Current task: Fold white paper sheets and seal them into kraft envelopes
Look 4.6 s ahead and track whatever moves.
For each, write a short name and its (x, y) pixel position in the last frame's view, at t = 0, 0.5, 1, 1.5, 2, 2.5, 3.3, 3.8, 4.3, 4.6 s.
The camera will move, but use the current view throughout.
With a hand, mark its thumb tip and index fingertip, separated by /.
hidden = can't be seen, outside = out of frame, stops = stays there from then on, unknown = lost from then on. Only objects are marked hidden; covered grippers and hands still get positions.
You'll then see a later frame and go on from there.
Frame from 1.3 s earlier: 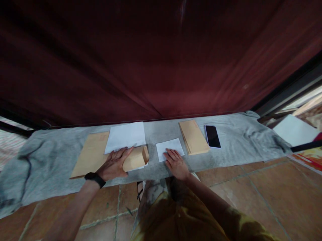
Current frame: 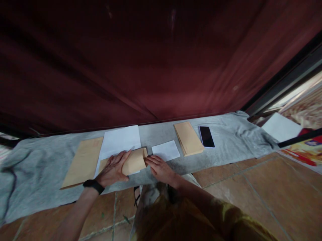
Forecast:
folded white paper: (166, 151) (166, 151) (166, 151) (166, 151) (166, 151) (166, 151) (172, 162) (175, 167) (167, 156) (167, 155)
left hand: (126, 177)/(130, 151) (126, 177)/(130, 152) (146, 182)/(146, 166) (171, 176)/(169, 162) (169, 175)/(165, 162) (169, 176)/(166, 162) (163, 161)/(164, 161) (164, 163)/(164, 163) (159, 163)/(158, 161) (160, 168)/(157, 159)
right hand: (151, 169)/(144, 164) (148, 171)/(145, 170) (149, 169)/(146, 167) (170, 153)/(166, 148) (166, 149)/(163, 144) (164, 147)/(162, 145) (175, 156)/(177, 157) (172, 156)/(172, 158) (180, 155)/(179, 155) (175, 157)/(176, 158)

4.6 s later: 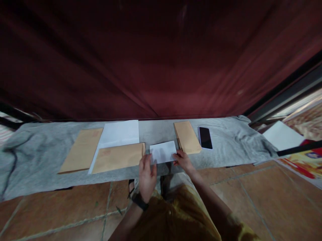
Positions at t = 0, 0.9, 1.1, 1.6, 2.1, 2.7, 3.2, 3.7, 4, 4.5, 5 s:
folded white paper: (164, 152) (163, 154) (163, 154) (163, 154) (163, 154) (163, 154) (163, 154) (163, 152) (165, 151) (166, 159) (168, 166)
left hand: (155, 164)/(153, 154) (159, 166)/(163, 160) (159, 167)/(163, 162) (154, 171)/(157, 163) (157, 175)/(157, 164) (151, 174)/(156, 166) (151, 168)/(158, 161) (154, 164)/(157, 163) (150, 150)/(144, 140) (156, 159)/(154, 163) (156, 165)/(159, 165)
right hand: (172, 154)/(173, 155) (169, 166)/(165, 158) (166, 170)/(163, 160) (173, 173)/(170, 163) (155, 159)/(151, 154) (163, 159)/(162, 149) (164, 166)/(163, 156) (169, 160)/(163, 156) (173, 150)/(171, 154) (172, 152)/(174, 158) (183, 160)/(178, 164)

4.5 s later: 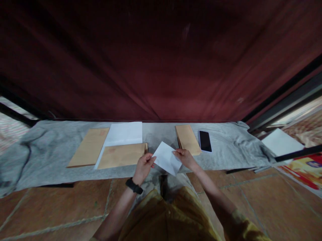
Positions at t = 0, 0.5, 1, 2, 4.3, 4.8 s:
kraft envelope: (124, 155) (124, 155) (124, 155) (125, 153) (170, 200) (160, 193)
folded white paper: (168, 158) (169, 164) (168, 158) (164, 153) stops
left hand: (158, 157)/(156, 161) (158, 163)/(160, 163) (152, 162)/(152, 149) (133, 165)/(138, 143) (162, 206)/(185, 197) (157, 204)/(174, 185)
right hand: (173, 152)/(175, 158) (183, 161)/(179, 164) (177, 162)/(177, 158) (173, 156)/(174, 145) unknown

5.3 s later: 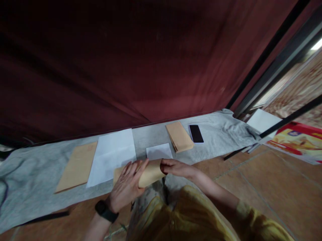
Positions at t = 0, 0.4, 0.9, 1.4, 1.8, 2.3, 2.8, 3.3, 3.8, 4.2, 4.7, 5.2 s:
kraft envelope: (140, 174) (125, 169) (124, 168) (130, 165) (132, 164) (133, 164) (136, 165) (137, 165) (138, 164) (138, 163) (137, 163) (149, 147)
folded white paper: (159, 153) (159, 153) (159, 154) (168, 150) (165, 159) (165, 158) (161, 160) (158, 162) (157, 159) (157, 158) (158, 158) (162, 160)
left hand: (142, 182)/(147, 160) (128, 177)/(126, 156) (127, 176)/(122, 156) (131, 175)/(133, 152) (135, 174)/(138, 152) (136, 174)/(139, 152) (139, 176)/(142, 152) (138, 176)/(143, 154) (138, 174)/(144, 155) (139, 175)/(144, 155) (139, 174)/(145, 154) (146, 161)/(144, 144)
right hand: (159, 170)/(157, 168) (169, 156)/(172, 152) (167, 156)/(170, 150) (177, 155)/(176, 151) (175, 158)/(174, 156) (176, 156)/(173, 156) (168, 159)/(166, 162) (162, 163)/(160, 164) (158, 162)/(157, 164) (158, 163)/(158, 163) (159, 163)/(161, 158) (161, 156)/(161, 155)

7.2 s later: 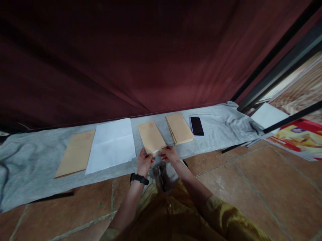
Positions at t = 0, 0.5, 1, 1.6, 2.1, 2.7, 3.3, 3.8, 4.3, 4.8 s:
left hand: (153, 155)/(149, 147) (154, 160)/(155, 150) (154, 158)/(155, 151) (154, 158)/(156, 151) (155, 157)/(156, 152) (148, 145)/(147, 142) (146, 147)/(144, 144) (146, 148)/(144, 143) (148, 149)/(147, 143) (151, 155)/(144, 146)
right hand: (160, 148)/(161, 150) (161, 150)/(161, 151) (161, 151)/(160, 153) (166, 153)/(162, 149) (165, 152)/(163, 149) (162, 143)/(160, 142) (163, 144)/(162, 143) (161, 143)/(158, 144) (161, 143)/(161, 144) (163, 153)/(162, 146)

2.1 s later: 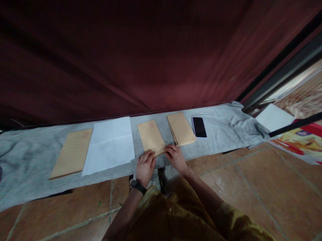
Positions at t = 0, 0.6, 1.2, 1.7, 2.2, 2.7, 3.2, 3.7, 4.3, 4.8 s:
kraft envelope: (151, 137) (150, 139) (153, 138) (147, 136) (154, 140) (154, 143) (154, 138) stops
left hand: (155, 159)/(156, 153) (148, 147)/(147, 143) (146, 149)/(144, 145) (146, 150)/(144, 145) (148, 150)/(147, 144) (151, 157)/(144, 147) (151, 154)/(148, 146) (152, 159)/(154, 155) (151, 157)/(152, 155) (162, 166)/(162, 156)
right hand: (166, 154)/(163, 151) (163, 145)/(160, 143) (164, 146)/(163, 145) (161, 145)/(158, 146) (162, 145)/(161, 146) (164, 155)/(163, 148) (168, 150)/(165, 144) (165, 155)/(162, 153) (165, 152)/(162, 152) (165, 152)/(162, 153)

